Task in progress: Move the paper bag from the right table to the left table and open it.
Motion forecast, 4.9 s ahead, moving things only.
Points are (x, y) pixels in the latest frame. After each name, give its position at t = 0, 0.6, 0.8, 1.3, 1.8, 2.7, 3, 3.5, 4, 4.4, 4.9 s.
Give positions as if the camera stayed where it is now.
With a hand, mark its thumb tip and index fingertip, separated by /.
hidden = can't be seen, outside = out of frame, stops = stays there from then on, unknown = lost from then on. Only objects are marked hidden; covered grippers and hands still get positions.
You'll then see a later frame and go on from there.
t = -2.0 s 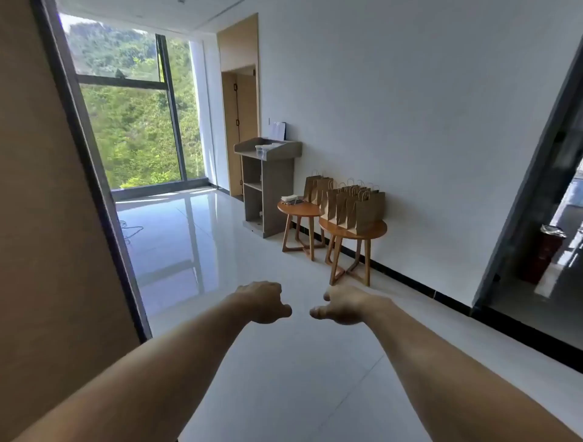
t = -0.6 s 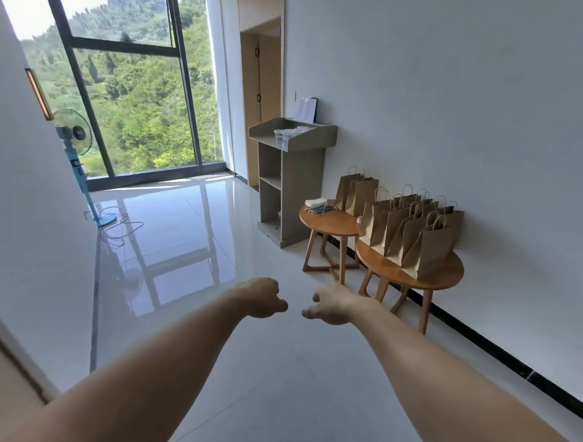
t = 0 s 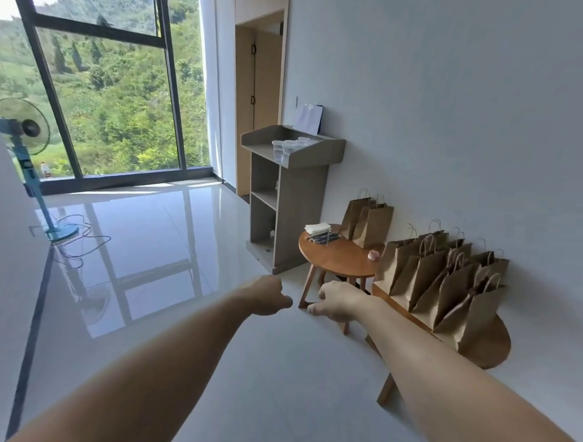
brown paper bag: (373, 225) (373, 225) (373, 225) (373, 225) (373, 225) (373, 225) (372, 220) (372, 210) (349, 202) (342, 205) (341, 191)
left hand: (288, 298)/(277, 291) (285, 220)/(277, 218) (288, 210)/(282, 210) (300, 188)/(295, 188) (322, 183)/(320, 184) (358, 199)/(356, 200) (369, 205)/(365, 206) (367, 204)/(364, 206) (344, 209)/(342, 209) (337, 219)/(333, 222) (341, 219)/(345, 221)
right hand: (304, 308)/(318, 307) (296, 227)/(303, 228) (297, 215)/(304, 218) (306, 191)/(311, 196) (325, 185)/(330, 189) (365, 200)/(365, 203) (375, 207)/(375, 210) (378, 210)/(376, 210) (359, 215)/(357, 213) (350, 227)/(349, 229) (348, 219)/(356, 227)

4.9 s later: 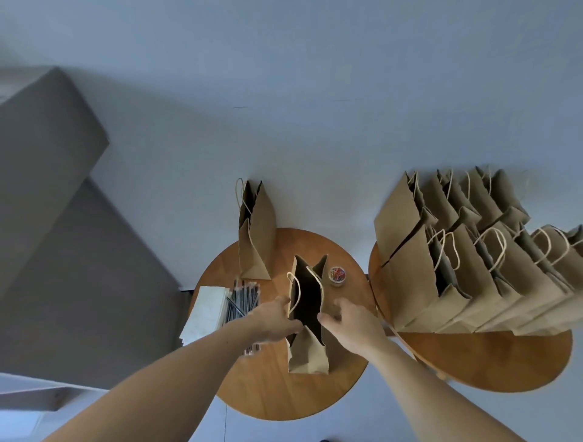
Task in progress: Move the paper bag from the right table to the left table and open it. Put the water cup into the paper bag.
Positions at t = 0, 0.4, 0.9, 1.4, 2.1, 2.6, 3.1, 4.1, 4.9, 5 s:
brown paper bag: (308, 319) (292, 311) stops
clear lidded water cup: outside outside outside outside outside outside outside (291, 217) (302, 267) (300, 277)
left hand: (302, 324)/(289, 298) (276, 275)/(267, 248) (127, 185)/(108, 148) outside outside outside outside (261, 262)/(261, 238) (278, 306)/(276, 312) (280, 300)/(277, 311)
right hand: (318, 312)/(331, 300) (318, 262)/(322, 245) (205, 178)/(213, 158) outside outside outside outside (281, 226)/(290, 181) (291, 281)/(313, 238) (295, 301)/(303, 254)

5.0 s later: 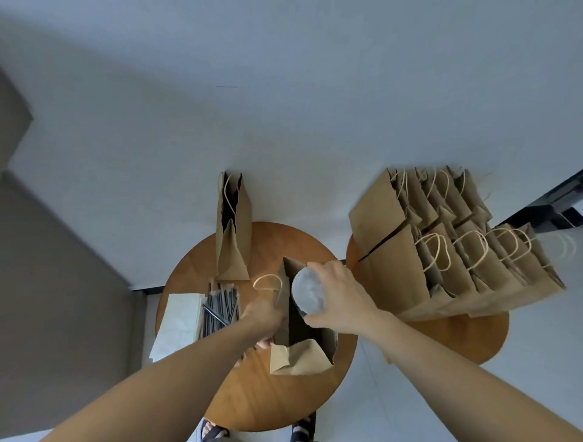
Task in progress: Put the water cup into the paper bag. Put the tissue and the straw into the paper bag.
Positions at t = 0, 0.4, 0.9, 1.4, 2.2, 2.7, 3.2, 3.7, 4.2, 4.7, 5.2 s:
brown paper bag: (300, 330) (308, 338) (316, 311) (312, 311) (303, 311) stops
clear lidded water cup: (308, 292) (310, 314) (301, 313) (295, 324) (306, 318) stops
white tissue: (178, 325) (178, 325) (178, 325) (178, 325) (178, 325) (178, 325) (178, 325) (179, 323) (179, 323) (185, 320) (207, 280)
wrapped black straw: (217, 316) (217, 316) (217, 316) (217, 316) (217, 316) (217, 316) hidden hidden hidden (224, 313) (208, 278)
left hand: (278, 312)/(275, 324) (276, 323)/(275, 330) (283, 324)/(271, 309) (277, 323)/(267, 314) (256, 295)/(246, 280) (174, 334)/(163, 319) (157, 328)/(154, 322) (161, 325)/(157, 322) (172, 310)/(172, 309) (176, 311)/(179, 313) (203, 270)/(208, 271)
right hand: (303, 318)/(307, 264) (308, 340)/(305, 291) (301, 335)/(296, 289) (296, 344)/(286, 305) (285, 247)/(280, 233) (204, 312)/(209, 316) (184, 317)/(195, 329) (189, 314)/(193, 321) (192, 315)/(197, 317) (236, 325)/(238, 327) (208, 291)/(212, 296)

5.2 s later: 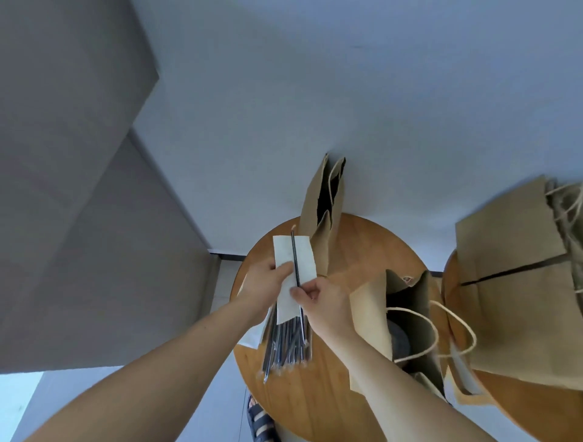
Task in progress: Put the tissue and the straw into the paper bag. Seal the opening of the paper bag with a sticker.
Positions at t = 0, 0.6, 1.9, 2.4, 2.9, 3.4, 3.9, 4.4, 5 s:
brown paper bag: (396, 333) (396, 333) (391, 351) (398, 348) (390, 338) (392, 341) (386, 338) (381, 330) (379, 340)
white tissue: (294, 276) (357, 236) (424, 254) (400, 327) (376, 322) (388, 333) (404, 348) hidden hidden
wrapped black straw: (297, 275) (360, 243) (422, 259) (400, 312) (403, 324) (406, 337) (409, 350) hidden hidden
left hand: (291, 264)/(295, 266) (362, 226)/(365, 231) (389, 312)/(391, 312) (387, 310)/(391, 310) (367, 307)/(374, 310) (379, 299)/(388, 300) (388, 363)/(376, 309) (427, 361)/(400, 324) (371, 327)/(374, 325)
right hand: (292, 288)/(297, 296) (340, 242)/(359, 250) (420, 254)/(417, 248) (403, 327)/(404, 332) (386, 330)/(382, 334) (396, 317)/(395, 301) (448, 301)/(439, 310) (422, 334)/(398, 333) (447, 325)/(452, 330)

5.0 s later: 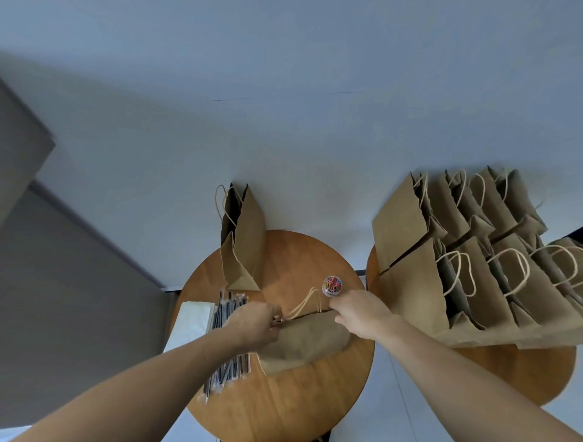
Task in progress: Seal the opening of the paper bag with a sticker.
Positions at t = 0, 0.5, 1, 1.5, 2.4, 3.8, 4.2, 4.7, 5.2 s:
brown paper bag: (303, 339) (305, 339) (311, 329) (312, 318) (314, 322) (296, 340) (303, 343) (308, 341) (308, 339)
yellow paper clip: hidden hidden hidden hidden (330, 282) (309, 307) hidden hidden hidden
left hand: (273, 326)/(277, 324) (275, 321)/(284, 311) (300, 306)/(296, 305) (299, 302)/(300, 301) (301, 305)/(301, 306) (299, 309)/(295, 310) (302, 313)/(296, 314) (301, 309)/(296, 313) (298, 307)/(299, 307)
right hand: (341, 311)/(345, 315) (335, 316)/(343, 318) (336, 280)/(341, 290) (336, 285)/(329, 286) (334, 281)/(333, 284) (306, 309)/(299, 300) (307, 307)/(301, 304) (307, 302)/(307, 303) (303, 297)/(305, 298)

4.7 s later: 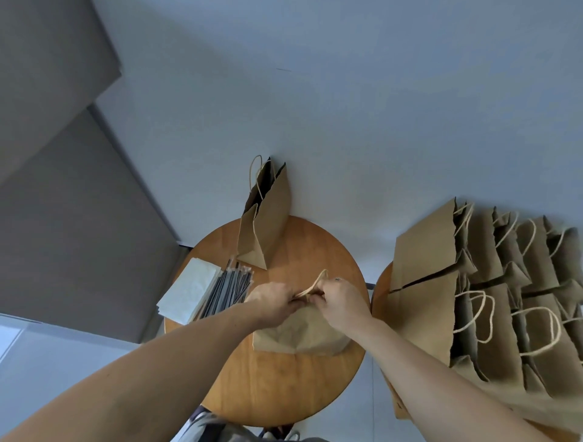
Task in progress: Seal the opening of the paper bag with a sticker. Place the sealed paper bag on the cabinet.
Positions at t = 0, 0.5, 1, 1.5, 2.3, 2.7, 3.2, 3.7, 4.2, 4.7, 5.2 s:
brown paper bag: (301, 331) (301, 329) (306, 328) (307, 332) (304, 326) (287, 239) outside hidden hidden outside outside
yellow paper clip: hidden hidden (309, 302) (310, 301) (310, 301) (285, 190) outside hidden hidden hidden outside
left hand: (302, 298)/(296, 301) (301, 296)/(301, 296) (302, 295)/(298, 300) (304, 300)/(300, 302) (281, 296)/(279, 295) (239, 205)/(229, 207) unknown
right hand: (311, 294)/(310, 294) (309, 287)/(309, 289) (311, 294)/(316, 297) (310, 306)/(321, 311) (340, 308)/(349, 312) (332, 204)/(340, 199) outside unknown

